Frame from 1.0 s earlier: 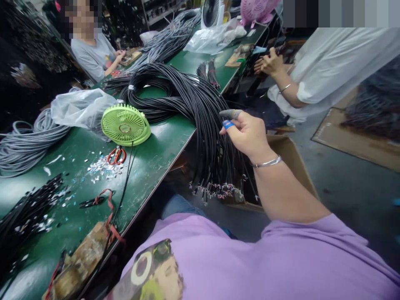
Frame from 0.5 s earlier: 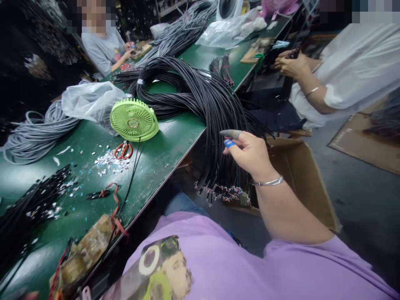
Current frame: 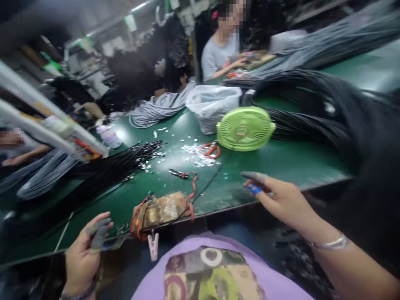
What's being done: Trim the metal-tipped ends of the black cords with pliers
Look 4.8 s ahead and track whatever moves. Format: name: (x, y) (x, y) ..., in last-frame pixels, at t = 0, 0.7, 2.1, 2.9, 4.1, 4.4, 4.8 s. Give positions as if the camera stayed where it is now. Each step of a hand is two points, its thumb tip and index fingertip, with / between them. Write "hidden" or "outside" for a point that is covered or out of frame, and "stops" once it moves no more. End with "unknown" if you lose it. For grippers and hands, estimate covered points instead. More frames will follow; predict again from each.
small cutting pliers: (179, 174) (173, 177) (172, 166) (172, 166) (164, 174) (183, 161) (184, 161)
large bundle of black cords: (88, 183) (88, 183) (106, 187) (109, 195) (102, 187) stops
left hand: (104, 232)/(105, 221) (88, 260)/(94, 253) (96, 192)/(98, 199) (102, 193)/(96, 192) (129, 187)/(130, 180) (141, 184)/(142, 180) (145, 180)/(146, 179)
right hand: (251, 186)/(240, 177) (178, 178)/(176, 178) (174, 168)/(174, 172) (173, 168)/(174, 167) (169, 176)/(170, 175) (185, 165)/(186, 165) (186, 164)/(188, 165)

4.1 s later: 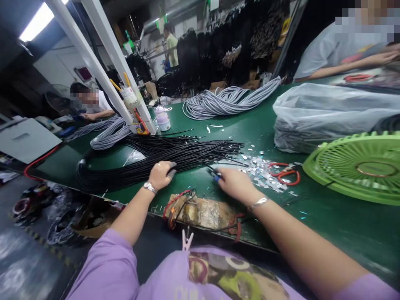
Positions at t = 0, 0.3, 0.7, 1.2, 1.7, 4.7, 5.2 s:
small cutting pliers: (214, 173) (241, 168) (243, 167) (242, 167) (242, 168) hidden (242, 166)
few metal-tipped black cords: hidden (191, 169) (196, 167) (191, 175) (193, 177) (178, 179) (187, 173)
left hand: (173, 171)/(175, 164) (185, 173)/(186, 169) (189, 171)/(189, 170) (186, 172)/(187, 171) (189, 175)/(187, 163) (127, 194)/(123, 191) (185, 177)/(181, 176)
right hand: (221, 178)/(219, 177) (244, 174)/(243, 174) stops

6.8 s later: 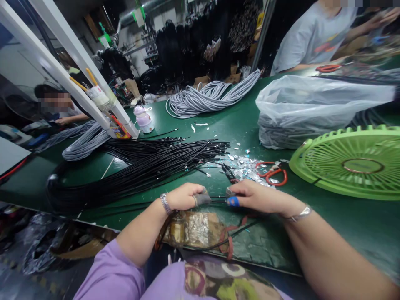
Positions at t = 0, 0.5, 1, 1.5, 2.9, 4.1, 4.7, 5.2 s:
small cutting pliers: (229, 173) (229, 173) (230, 172) (233, 173) (210, 178) (211, 181) (216, 191) (216, 195)
few metal-tipped black cords: (205, 199) (198, 190) (196, 185) (194, 181) (194, 183) (195, 186) (200, 192) (203, 208)
left hand: (211, 198)/(200, 201) (205, 190)/(198, 196) (204, 182)/(199, 189) (199, 180)/(201, 186) (203, 182)/(203, 190) (201, 186)/(201, 193) (210, 189)/(205, 199) (209, 211)/(203, 214)
right hand: (229, 200)/(245, 202) (221, 174)/(221, 179) (231, 176)/(235, 177) (232, 176)/(230, 176) (212, 183)/(203, 184) (211, 186)/(201, 185) (216, 185)/(218, 188) (213, 207)/(232, 214)

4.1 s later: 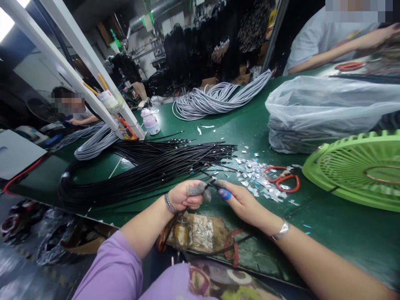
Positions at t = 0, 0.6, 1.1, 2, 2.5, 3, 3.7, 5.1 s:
small cutting pliers: (216, 184) (221, 194) (220, 198) (231, 200) stops
few metal-tipped black cords: (200, 188) (205, 196) (207, 211) (195, 204) stops
handful of metal-tipped black cords: hidden hidden hidden (188, 177) (190, 177) (200, 186) (204, 189) (198, 181)
left hand: (206, 189)/(206, 196) (215, 193)/(210, 203) (214, 215)/(207, 218) (183, 180)/(183, 178) (192, 181)/(188, 184) (204, 187)/(201, 195) (208, 192)/(201, 198) (205, 189)/(197, 188)
right hand: (217, 189)/(206, 188) (222, 189)/(225, 192) (218, 211)/(239, 219) (230, 183)/(232, 185) (227, 184)/(231, 189) (233, 183)/(228, 175) (228, 194)/(238, 201) (243, 178)/(243, 179)

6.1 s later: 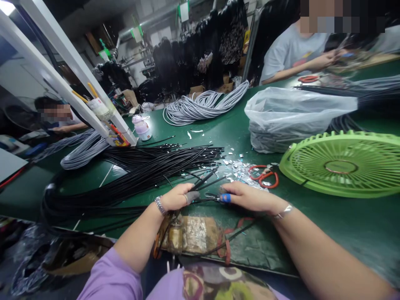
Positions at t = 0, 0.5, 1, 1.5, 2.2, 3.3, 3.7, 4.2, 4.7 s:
small cutting pliers: (215, 197) (215, 197) (215, 197) (215, 197) (215, 197) (215, 197) (216, 192) (208, 185) (206, 186)
handful of metal-tipped black cords: (194, 187) (196, 186) (192, 184) (198, 189) (199, 188) (193, 185) (185, 183) stops
left hand: (203, 193)/(195, 197) (200, 189)/(194, 197) (199, 184)/(195, 192) (203, 195)/(197, 200) (207, 192)/(199, 198) (205, 189)/(198, 194) (195, 182)/(192, 185) (194, 182)/(191, 185) (194, 184)/(192, 188)
right hand: (222, 195)/(232, 200) (228, 168)/(224, 173) (220, 176)/(222, 189) (220, 178)/(216, 179) (211, 191)/(208, 193) (211, 191)/(219, 194) (223, 195)/(223, 195) (210, 188)/(215, 194) (207, 185)/(209, 197)

